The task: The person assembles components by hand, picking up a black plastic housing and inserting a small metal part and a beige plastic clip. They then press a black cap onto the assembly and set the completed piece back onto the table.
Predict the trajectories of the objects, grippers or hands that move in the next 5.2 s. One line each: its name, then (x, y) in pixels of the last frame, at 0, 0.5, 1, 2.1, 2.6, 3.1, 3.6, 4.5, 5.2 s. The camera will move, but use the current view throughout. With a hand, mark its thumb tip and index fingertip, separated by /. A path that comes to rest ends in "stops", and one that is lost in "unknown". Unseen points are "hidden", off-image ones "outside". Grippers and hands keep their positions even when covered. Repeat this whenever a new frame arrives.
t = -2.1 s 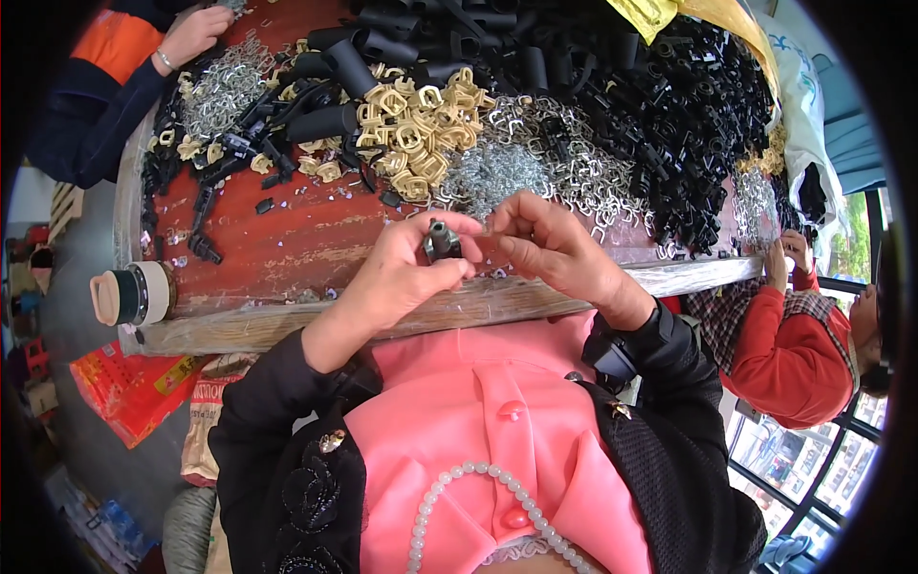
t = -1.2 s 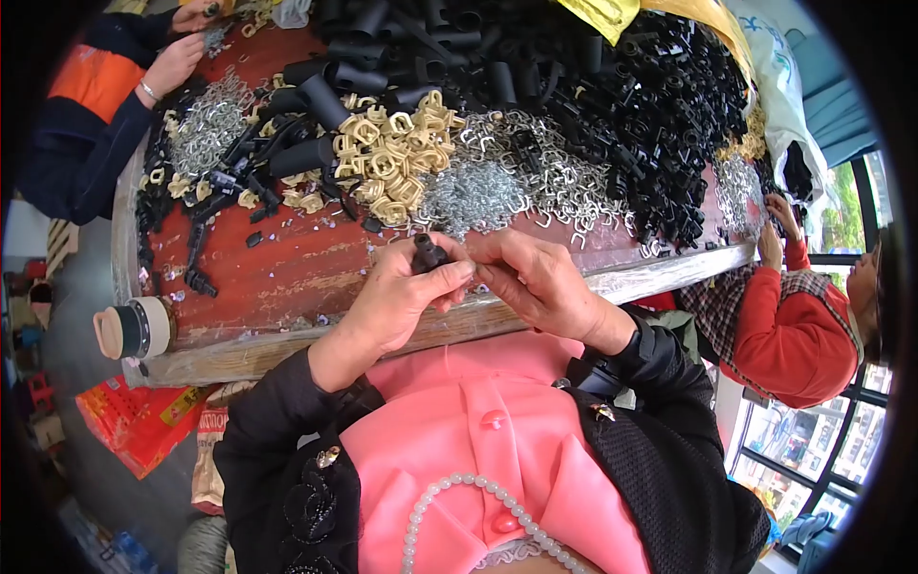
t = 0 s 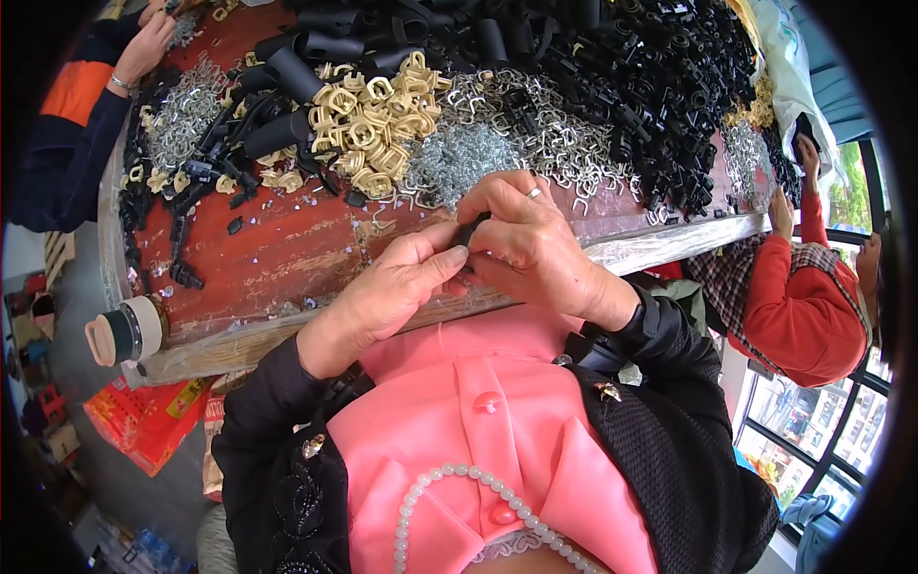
black plastic housing: (468, 235) (456, 232) (450, 228) (480, 201) (463, 200) (483, 222) (484, 230) (378, 197) (421, 213)
U-shaped metal clip: hidden hidden hidden (500, 194) (490, 216) (485, 232) hidden hidden hidden
left hand: (466, 247)/(487, 228) (439, 241)/(462, 227) (433, 236)/(454, 224) (459, 219)/(481, 197) (441, 218)/(466, 198) (461, 230)/(483, 217) (473, 242)/(492, 231) (373, 218)/(370, 181) (403, 233)/(430, 206)
right hand: (486, 261)/(483, 250) (573, 178)/(573, 154) (573, 168)/(573, 162) (512, 203)/(504, 195) (505, 217)/(499, 220) (502, 244)/(508, 232) (507, 259)/(507, 250) (494, 260)/(498, 249) (477, 259)/(476, 232)

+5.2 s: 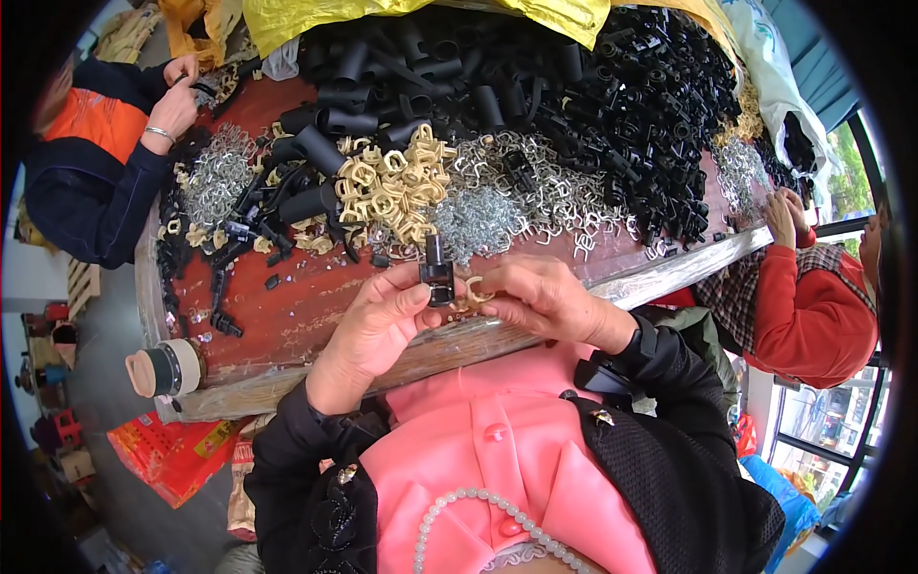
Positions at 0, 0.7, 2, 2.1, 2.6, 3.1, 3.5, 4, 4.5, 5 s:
black plastic housing: (436, 271) (470, 278) (322, 282) (327, 282) (362, 282) (430, 284) (424, 268) (418, 259) (441, 276) (435, 293)
black cylindrical cap: (489, 106) (489, 106) (489, 106) (489, 106) (489, 106) (489, 106) (489, 106) (488, 109) (504, 246) (492, 287)
beige plastic clip: (475, 291) (474, 297) (328, 287) (335, 288) (371, 292) (398, 284) (423, 276) (416, 272) (425, 280) (436, 291)
beige plastic clip: hidden hidden (365, 303) (382, 297) (389, 298) stops
small metal spring: hidden hidden hidden hidden (393, 256) (424, 266) hidden hidden hidden hidden
left hand: (421, 289)/(444, 265) (459, 304)/(471, 286) (321, 289)/(332, 279) (323, 289)/(335, 280) (356, 292)/(369, 277) (411, 276)/(438, 275) (409, 271)/(435, 272) (400, 265)/(418, 248) (418, 278)/(435, 261) (441, 299)/(442, 274)
right hand: (487, 308)/(484, 285) (483, 296)/(492, 294) (400, 272)/(386, 262) (404, 277)/(392, 266) (414, 270)/(402, 253) (435, 284)/(428, 258) (466, 195)/(464, 178) (495, 128)/(494, 91) (514, 279)/(475, 226) (496, 325)/(467, 280)

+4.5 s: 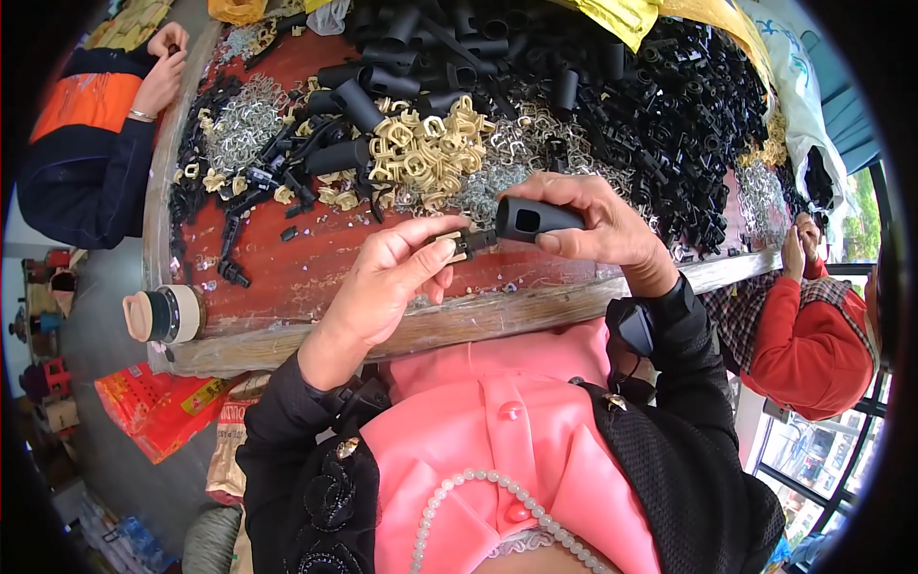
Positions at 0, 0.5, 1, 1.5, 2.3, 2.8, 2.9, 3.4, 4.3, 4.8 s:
black plastic housing: (470, 243) (462, 259) (463, 268) hidden hidden hidden hidden hidden hidden hidden
black plastic housing: (234, 273) (234, 273) (234, 273) (234, 273) (253, 268) (265, 265) (303, 264) (457, 247) (472, 257) (468, 250)
black cylindrical cap: (538, 221) (520, 261) (507, 276) (530, 300) hidden hidden hidden hidden hidden hidden
beige plastic clip: (453, 245) (463, 258) (466, 266) hidden hidden hidden hidden hidden hidden hidden
left hand: (449, 241)/(465, 229) (468, 266)/(470, 242) (476, 274)/(479, 248) (490, 290)/(484, 235) (249, 276)/(230, 251) (269, 268)/(267, 250) (295, 254)/(299, 244) (477, 251)/(485, 243) (504, 264)/(502, 262) (501, 259)/(498, 257)
right hand: (548, 252)/(510, 198) (519, 300)/(496, 250) (500, 306)/(481, 251) (531, 353)/(494, 265) (613, 288)/(611, 279) (517, 280)/(514, 273) (520, 275)/(516, 267) (524, 251)/(513, 241) (515, 260)/(500, 247) (513, 264)/(503, 251)

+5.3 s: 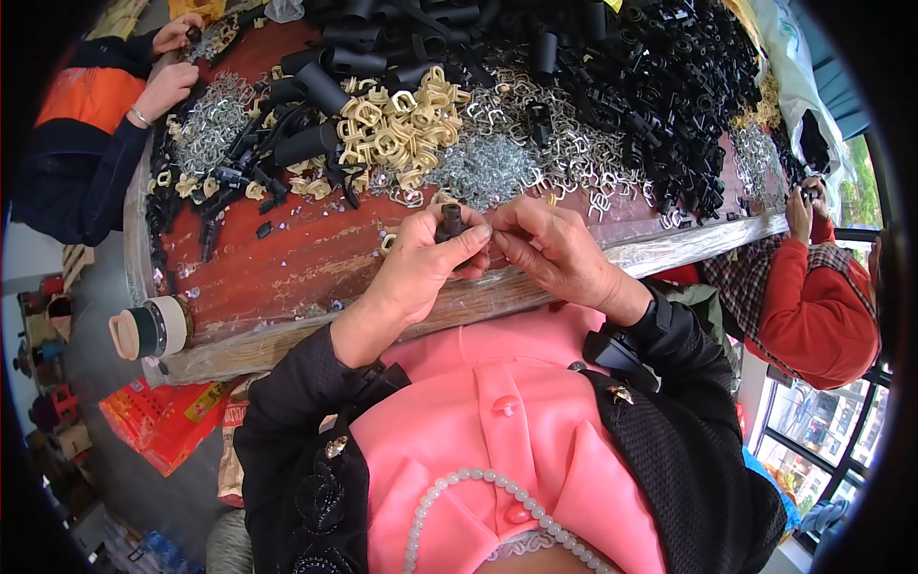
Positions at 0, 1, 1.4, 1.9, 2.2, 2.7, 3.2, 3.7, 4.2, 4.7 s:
black plastic housing: (450, 227) (492, 247) (492, 239) (470, 211) (504, 205) (507, 207) (506, 212) (495, 204) (503, 208) (504, 212)
U-shaped metal clip: hidden hidden hidden hidden (525, 208) (521, 215) (518, 213) (513, 216) (552, 240) (552, 240)
left hand: (485, 226)/(485, 228) (484, 254)/(503, 243) (476, 249)/(494, 243) (444, 225)/(463, 213) (477, 217)/(494, 206) (479, 222)/(507, 210) (478, 220)/(502, 210) (460, 219)/(482, 209) (466, 230)/(481, 213) (475, 234)/(485, 214)
right hand: (501, 239)/(505, 230) (507, 269)/(504, 258) (516, 256)/(510, 241) (578, 187)/(577, 173) (540, 198)/(531, 194) (527, 211)/(517, 210) (519, 223)/(510, 213) (527, 221)/(527, 229) (539, 205)/(542, 198) (515, 275)/(503, 239)

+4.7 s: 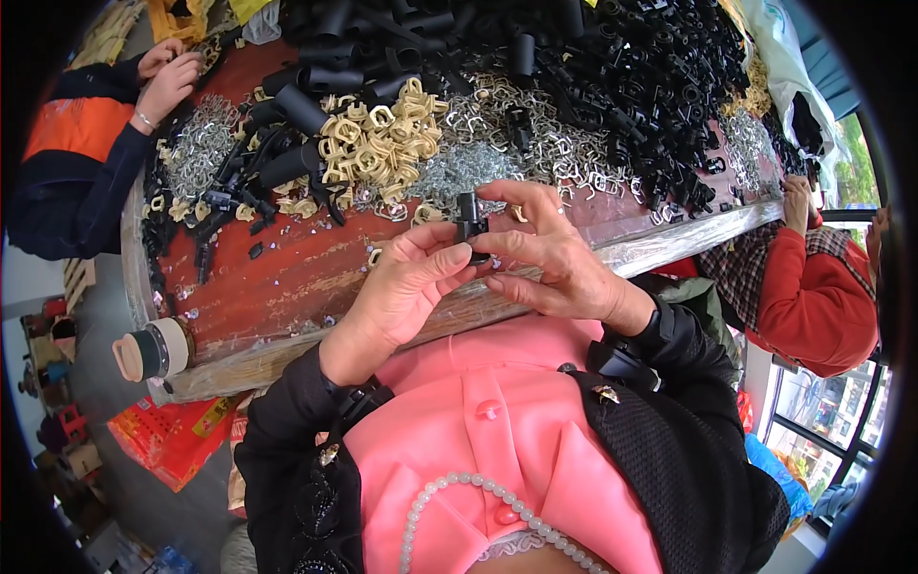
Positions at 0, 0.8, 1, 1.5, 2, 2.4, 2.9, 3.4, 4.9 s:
black plastic housing: (470, 228) (474, 237) (476, 243) (479, 247) (477, 248) (485, 258) (484, 258) (462, 233) (408, 295)
left hand: (455, 246)/(464, 225) (457, 258)/(466, 237) (461, 263)/(469, 242) (461, 265)/(472, 244) (456, 260)/(476, 247) (461, 267)/(479, 253) (463, 270)/(479, 257) (446, 253)/(466, 234) (415, 313)/(415, 274)
right hand: (497, 283)/(483, 249) (502, 297)/(484, 252) (504, 305)/(482, 258) (507, 309)/(485, 261) (498, 298)/(483, 253) (510, 310)/(489, 280) (520, 303)/(495, 274) (502, 255)/(493, 231) (508, 260)/(505, 248)

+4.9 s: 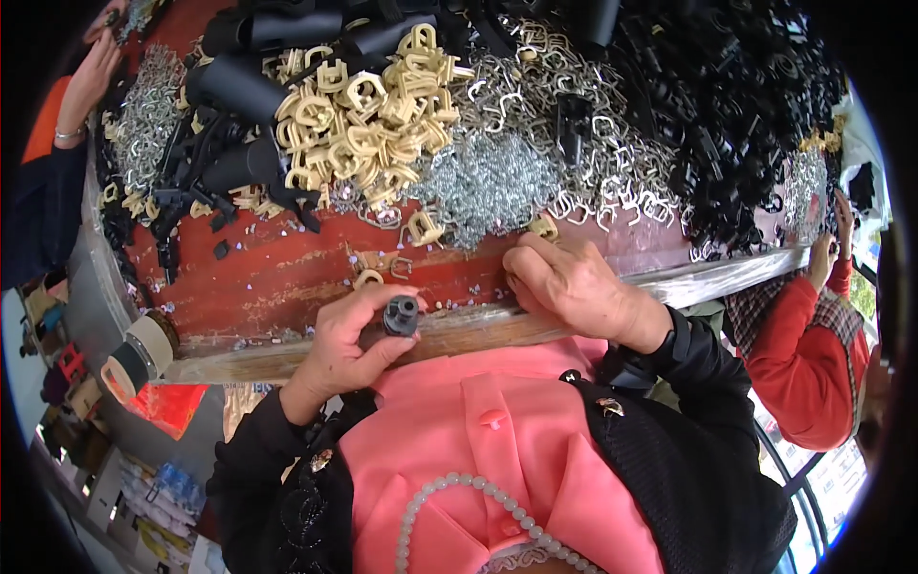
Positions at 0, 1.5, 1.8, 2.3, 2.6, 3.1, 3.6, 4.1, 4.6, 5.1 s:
black plastic housing: (400, 316) (450, 277) (427, 265) (445, 284) (473, 310) (496, 339) (505, 328) (490, 292) (483, 294) (508, 297)
left hand: (407, 337)/(409, 289) (493, 280)/(489, 278) (470, 261)/(472, 261) (484, 291)/(484, 287) (484, 310)/(502, 296) (479, 334)/(511, 305) (497, 348)/(517, 307) (468, 309)/(489, 287) (464, 314)/(483, 292) (473, 322)/(509, 288)
right hand: (521, 274)/(520, 265) (512, 294)/(514, 268) (522, 262)/(524, 237) (512, 310)/(513, 307) (528, 320)/(529, 315) (519, 351)/(515, 354) (518, 351)/(518, 353) (611, 213)/(618, 198) (613, 213)/(614, 209) (543, 308)/(539, 310)

